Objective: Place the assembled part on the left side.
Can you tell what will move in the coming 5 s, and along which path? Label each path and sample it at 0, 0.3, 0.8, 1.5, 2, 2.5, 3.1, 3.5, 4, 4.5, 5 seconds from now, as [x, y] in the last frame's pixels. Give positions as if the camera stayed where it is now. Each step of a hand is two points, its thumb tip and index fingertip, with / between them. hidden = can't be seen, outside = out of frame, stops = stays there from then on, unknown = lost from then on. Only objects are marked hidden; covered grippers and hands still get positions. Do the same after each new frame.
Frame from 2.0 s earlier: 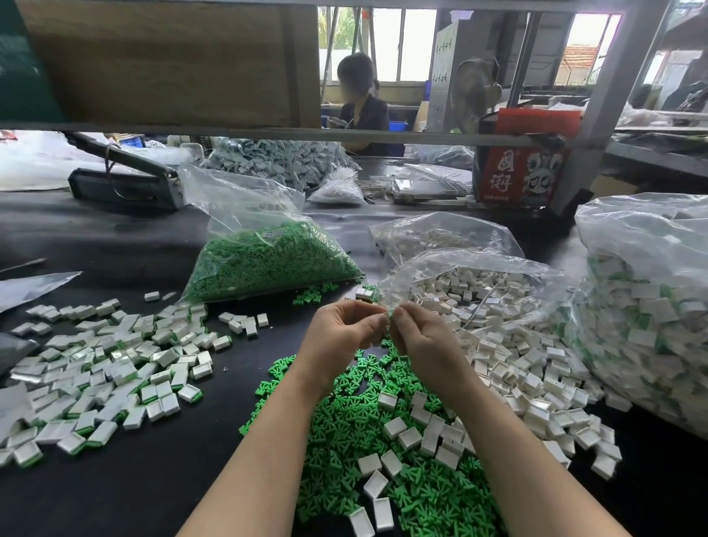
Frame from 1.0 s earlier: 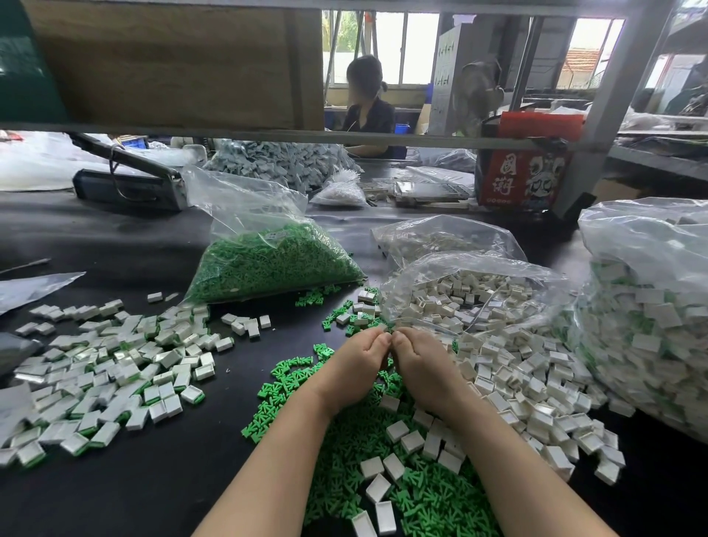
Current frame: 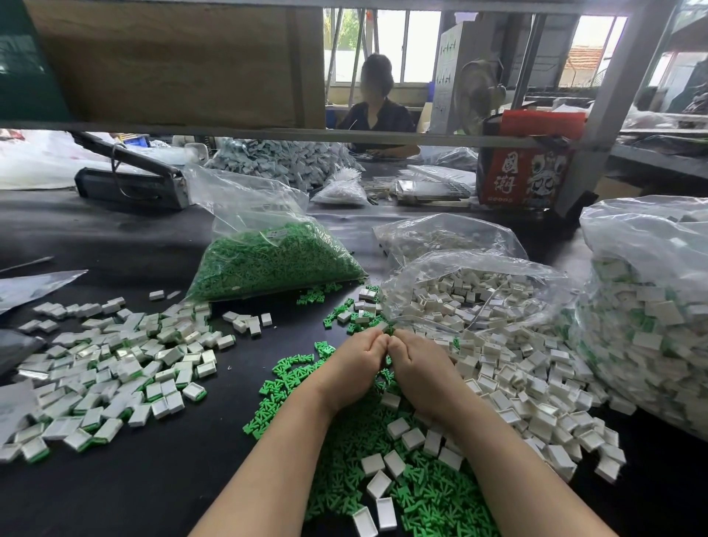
small green plastic piece: [389, 326] [390, 324] [390, 320] hidden hidden hidden [400, 305] hidden hidden hidden hidden
left hand: [385, 332]/[387, 331] [387, 333]/[392, 334] [385, 315]/[385, 345] [389, 316]/[406, 331] [390, 323]/[407, 329] [403, 310]/[412, 320] [392, 309]/[408, 306] [386, 310]/[399, 322] [391, 311]/[405, 314] [398, 316]/[412, 317] [396, 319]/[407, 322]
right hand: [386, 337]/[387, 361] [387, 336]/[386, 360] [396, 316]/[402, 343] [396, 312]/[393, 338] [393, 324]/[383, 338] [410, 306]/[398, 330] [406, 295]/[369, 323] [394, 300]/[366, 323] [390, 308]/[364, 325] [386, 313]/[364, 328] [386, 314]/[365, 331]

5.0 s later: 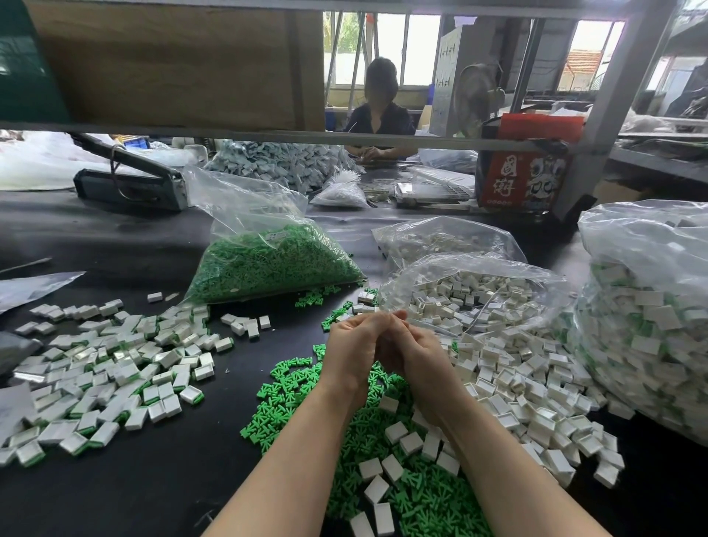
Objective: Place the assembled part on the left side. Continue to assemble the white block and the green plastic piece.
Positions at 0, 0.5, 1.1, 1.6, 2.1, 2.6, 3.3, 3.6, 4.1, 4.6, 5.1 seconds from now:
small white plastic block: hidden hidden hidden hidden hidden hidden hidden hidden [369, 351] [369, 333] [368, 311]
left hand: [394, 322]/[406, 326] [389, 317]/[403, 327] [380, 304]/[381, 303] [205, 340]/[197, 338] [189, 353]/[170, 341] [321, 310]/[323, 307] [367, 360]/[386, 322] [367, 345]/[373, 343] [375, 354]/[385, 337] [386, 332]/[385, 330] [376, 322]/[366, 308]
right hand: [385, 317]/[363, 334] [390, 307]/[370, 344] [401, 302]/[389, 342] [389, 316]/[390, 344] [397, 339]/[401, 327] [423, 347]/[419, 340] [378, 358]/[378, 346] [419, 341]/[415, 327] [385, 342]/[382, 332] [378, 335]/[379, 315] [350, 379]/[350, 370]

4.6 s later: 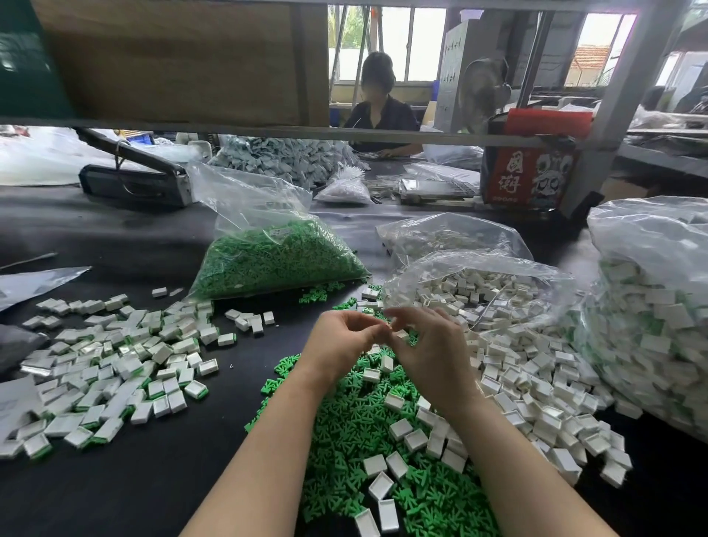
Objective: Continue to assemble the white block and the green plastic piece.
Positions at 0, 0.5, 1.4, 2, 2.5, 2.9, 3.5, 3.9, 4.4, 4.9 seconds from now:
small white plastic block: [373, 329] [373, 308] [366, 306] [363, 306] [363, 307] [364, 307] [364, 305] [384, 306] [387, 308] hidden
left hand: [391, 328]/[390, 327] [381, 318]/[371, 305] [375, 316]/[365, 307] [370, 314]/[360, 305] [369, 313]/[360, 306] [370, 313]/[360, 306] [371, 311]/[360, 305] [392, 315]/[386, 307] [396, 314]/[394, 306] [392, 318]/[391, 316]
right hand: [383, 332]/[384, 311] [355, 375]/[354, 366] [359, 371]/[363, 359] [360, 372]/[362, 360] [364, 371]/[358, 357] [366, 354]/[364, 357] [370, 364]/[368, 362] [403, 301]/[399, 294] [400, 302]/[405, 302] [397, 311]/[398, 332]

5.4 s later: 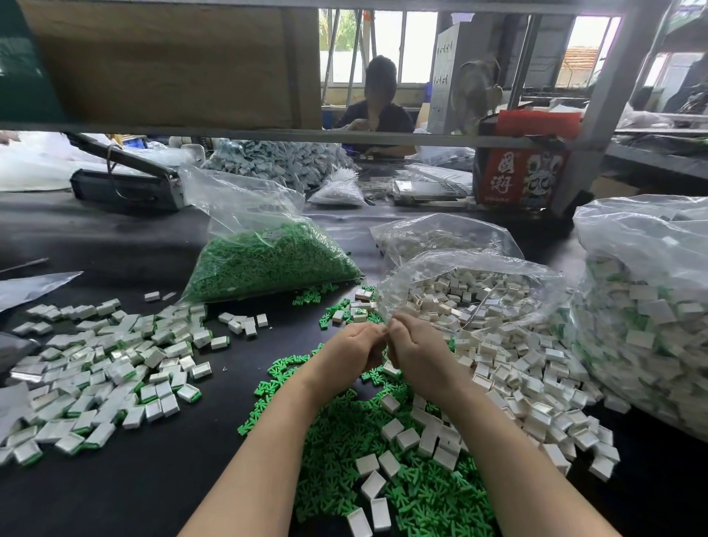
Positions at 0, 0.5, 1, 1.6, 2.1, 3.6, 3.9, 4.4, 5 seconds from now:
left hand: [381, 327]/[390, 343] [387, 328]/[402, 356] [384, 332]/[402, 353] [390, 338]/[394, 363] [382, 331]/[366, 350] [381, 321]/[373, 343] [380, 320]/[376, 340] [380, 322]/[383, 338] [387, 322]/[398, 342]
right hand: [390, 321]/[390, 344] [391, 321]/[386, 352] [388, 325]/[383, 360] [384, 326]/[386, 366] [381, 322]/[384, 351] [386, 312]/[392, 333] [394, 308]/[398, 329] [388, 311]/[393, 337] [393, 314]/[393, 337]

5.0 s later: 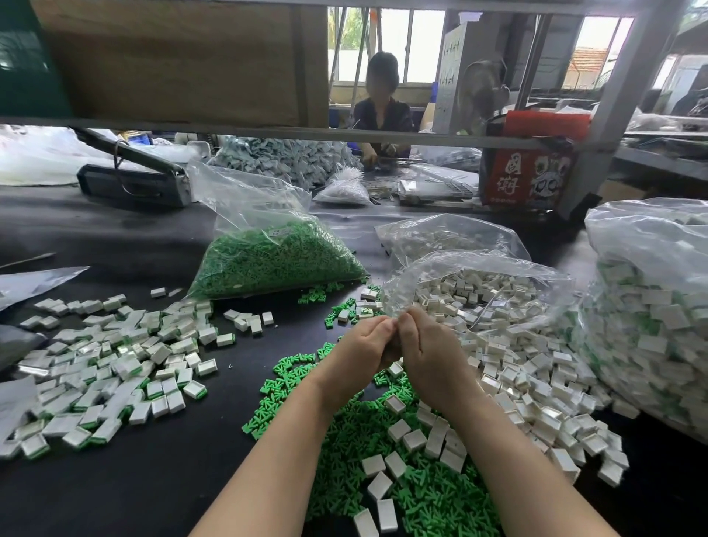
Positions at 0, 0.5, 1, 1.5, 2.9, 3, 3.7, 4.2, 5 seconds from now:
left hand: [394, 322]/[405, 343] [397, 322]/[419, 333] [394, 321]/[397, 340] [395, 320]/[396, 338] [386, 337]/[392, 361] [387, 336]/[398, 357] [390, 335]/[406, 362] [394, 335]/[405, 353] [394, 324]/[404, 344]
right hand: [400, 314]/[400, 337] [407, 314]/[397, 333] [406, 314]/[402, 329] [405, 310]/[403, 339] [390, 327]/[386, 359] [390, 328]/[385, 361] [393, 325]/[392, 359] [390, 323]/[382, 360] [409, 308]/[400, 340]

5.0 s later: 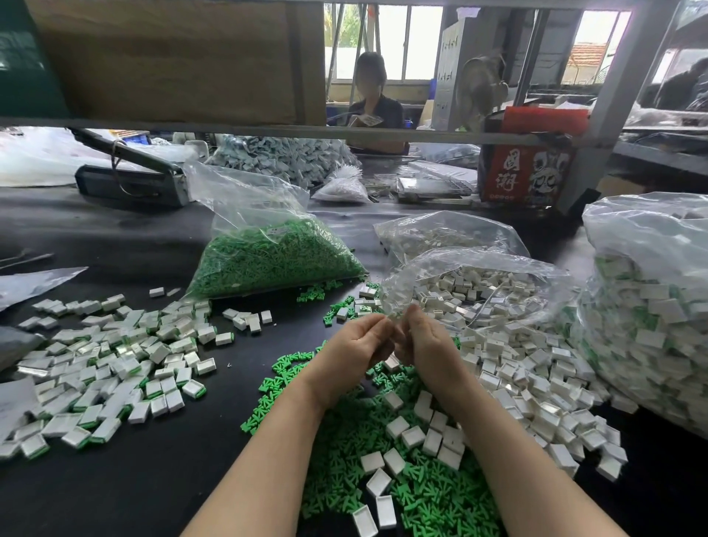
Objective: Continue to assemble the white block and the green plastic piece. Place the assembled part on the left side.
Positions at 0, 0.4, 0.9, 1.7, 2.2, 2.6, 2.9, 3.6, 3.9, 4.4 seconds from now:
left hand: [392, 321]/[402, 342] [401, 309]/[417, 304] [394, 310]/[408, 307] [403, 310]/[414, 315] [401, 313]/[415, 316] [401, 308]/[409, 317] [402, 304]/[412, 302] [241, 329]/[248, 324] [222, 342]/[223, 332] [338, 312]/[339, 318]
right hand: [407, 305]/[398, 338] [417, 289]/[375, 321] [405, 296]/[384, 331] [393, 302]/[371, 334] [393, 307]/[367, 330] [412, 290]/[402, 333] [411, 291]/[373, 317] [415, 301]/[411, 328] [387, 341]/[396, 350] [387, 343]/[393, 345]

